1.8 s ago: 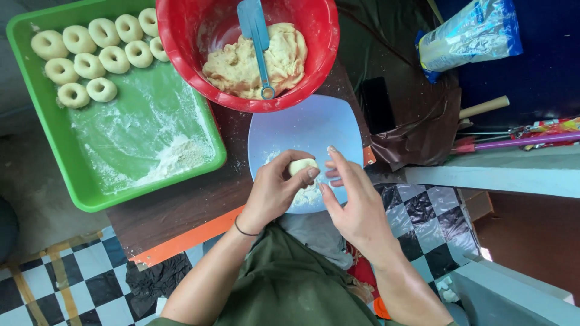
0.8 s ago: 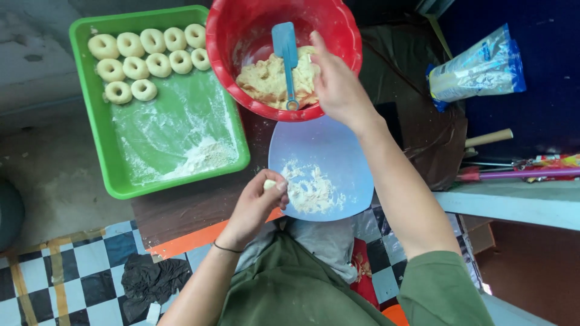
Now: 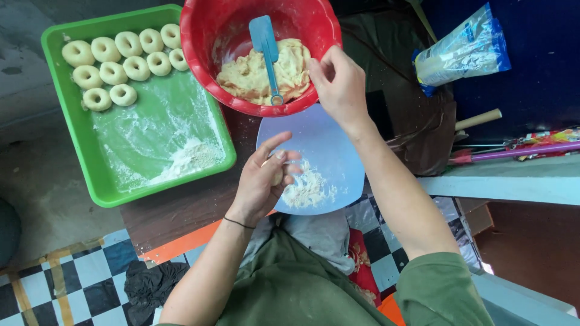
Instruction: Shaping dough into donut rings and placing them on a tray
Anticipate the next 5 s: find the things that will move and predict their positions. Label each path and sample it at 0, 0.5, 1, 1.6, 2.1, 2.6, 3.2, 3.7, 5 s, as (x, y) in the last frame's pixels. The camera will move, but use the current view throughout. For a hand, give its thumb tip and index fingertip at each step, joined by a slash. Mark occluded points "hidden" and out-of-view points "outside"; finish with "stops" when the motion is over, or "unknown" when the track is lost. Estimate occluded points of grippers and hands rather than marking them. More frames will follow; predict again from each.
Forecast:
small piece of pale dough: (276, 175) (286, 165) (296, 169) (307, 173) (293, 156) (309, 155) (317, 164) (321, 171) (328, 134)
left hand: (284, 153)/(290, 135) (285, 137)/(297, 123) (285, 134)/(326, 120) (307, 173)/(313, 162) (299, 154)/(300, 143) (301, 153)/(304, 137) (321, 166)/(316, 158) (325, 165)/(318, 172) (278, 163)/(281, 153)
right hand: (305, 65)/(322, 70) (334, 146)/(339, 157) (278, 231)/(284, 162) (347, 157)/(347, 155) (321, 188)/(304, 168) (331, 172)/(330, 171) (331, 163)/(329, 157) (327, 178)/(325, 174) (325, 165)/(324, 149)

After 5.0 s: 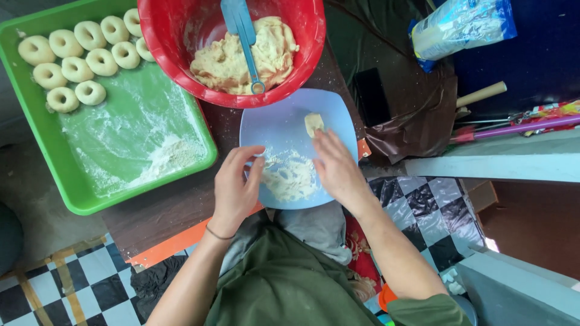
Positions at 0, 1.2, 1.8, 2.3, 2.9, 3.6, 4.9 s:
small piece of pale dough: (314, 124) (317, 136) (318, 141) (319, 141) (311, 130) (306, 131) (320, 155)
left hand: (260, 160)/(263, 149) (304, 163)/(312, 143) (307, 172)/(317, 152) (311, 151)/(307, 145) (301, 146)/(297, 138) (311, 167)/(314, 135) (323, 167)/(318, 137)
right hand: (313, 158)/(310, 141) (331, 163)/(318, 142) (336, 171)/(324, 148) (316, 145)/(321, 136) (324, 157)/(313, 134) (322, 155)/(314, 134) (335, 150)/(332, 144)

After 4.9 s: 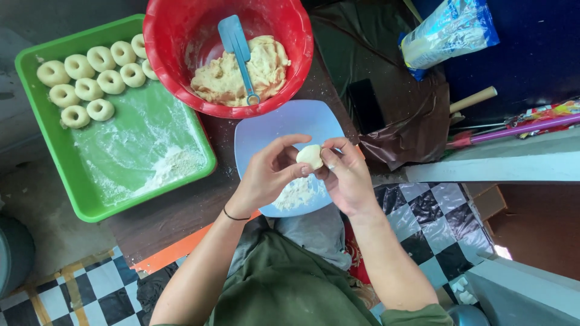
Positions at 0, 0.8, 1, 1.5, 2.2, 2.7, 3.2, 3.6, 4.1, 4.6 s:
small piece of pale dough: (310, 157) (307, 185) (282, 182) hidden hidden hidden (272, 164) (291, 151) (313, 156) (297, 149)
left hand: (312, 168)/(307, 140) (314, 194)/(318, 173) (290, 170)/(299, 174) (279, 182)/(332, 140) (248, 140)/(276, 126) (271, 140)/(289, 147) (271, 152)/(287, 139) (278, 137)/(302, 128) (307, 153)/(315, 144) (304, 146)/(308, 135)
right hand: (325, 152)/(322, 147) (319, 194)/(325, 181) (295, 214)/(289, 207) (273, 233)/(272, 164) (236, 182)/(222, 133) (257, 188)/(257, 161) (323, 188)/(312, 204) (303, 170)/(302, 139) (316, 168)/(324, 141) (306, 156)/(313, 136)

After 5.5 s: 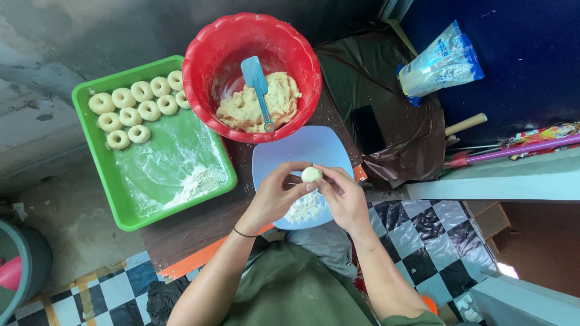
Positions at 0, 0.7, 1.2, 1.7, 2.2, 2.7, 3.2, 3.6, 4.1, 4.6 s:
left hand: (317, 182)/(308, 162) (315, 178)/(311, 173) (322, 184)/(317, 169) (319, 179)/(316, 173) (312, 175)/(311, 165) (311, 170)/(312, 173) (321, 161)/(311, 176) (298, 154)/(295, 174) (307, 175)/(310, 165) (306, 178)/(304, 166)
right hand: (319, 180)/(318, 163) (321, 183)/(319, 173) (326, 182)/(323, 169) (318, 188)/(321, 159) (321, 176)/(321, 168) (318, 169)/(321, 174) (333, 160)/(324, 165) (319, 162)/(319, 168) (324, 175)/(321, 162) (321, 180)/(319, 165)

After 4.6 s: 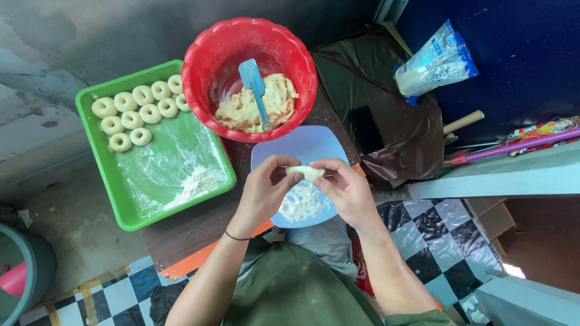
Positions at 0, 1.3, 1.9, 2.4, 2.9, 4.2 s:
left hand: (302, 175)/(300, 163) (311, 180)/(310, 173) (308, 175)/(302, 159) (306, 172)/(299, 163) (303, 175)/(300, 169) (310, 171)/(305, 157)
right hand: (316, 176)/(314, 161) (313, 184)/(313, 158) (314, 175)/(318, 165) (316, 170)/(321, 164) (316, 171)/(313, 167) (326, 170)/(327, 160)

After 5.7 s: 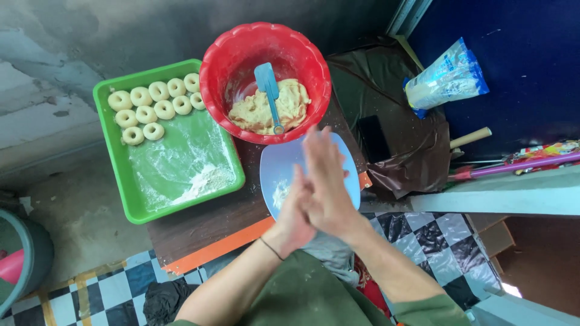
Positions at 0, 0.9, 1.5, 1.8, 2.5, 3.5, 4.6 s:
small piece of pale dough: hidden (307, 178) hidden hidden (296, 169) hidden hidden
left hand: (295, 166)/(324, 145) (302, 157)/(328, 156) (283, 155)/(322, 142) (287, 152)/(327, 144) (285, 141)/(318, 131) (288, 146)/(326, 139) (294, 156)/(308, 137)
right hand: (269, 238)/(270, 173) (373, 163)/(365, 127) (285, 187)/(322, 162) (286, 219)/(298, 143) (359, 167)/(358, 114) (295, 203)/(303, 140) (315, 179)/(326, 121)

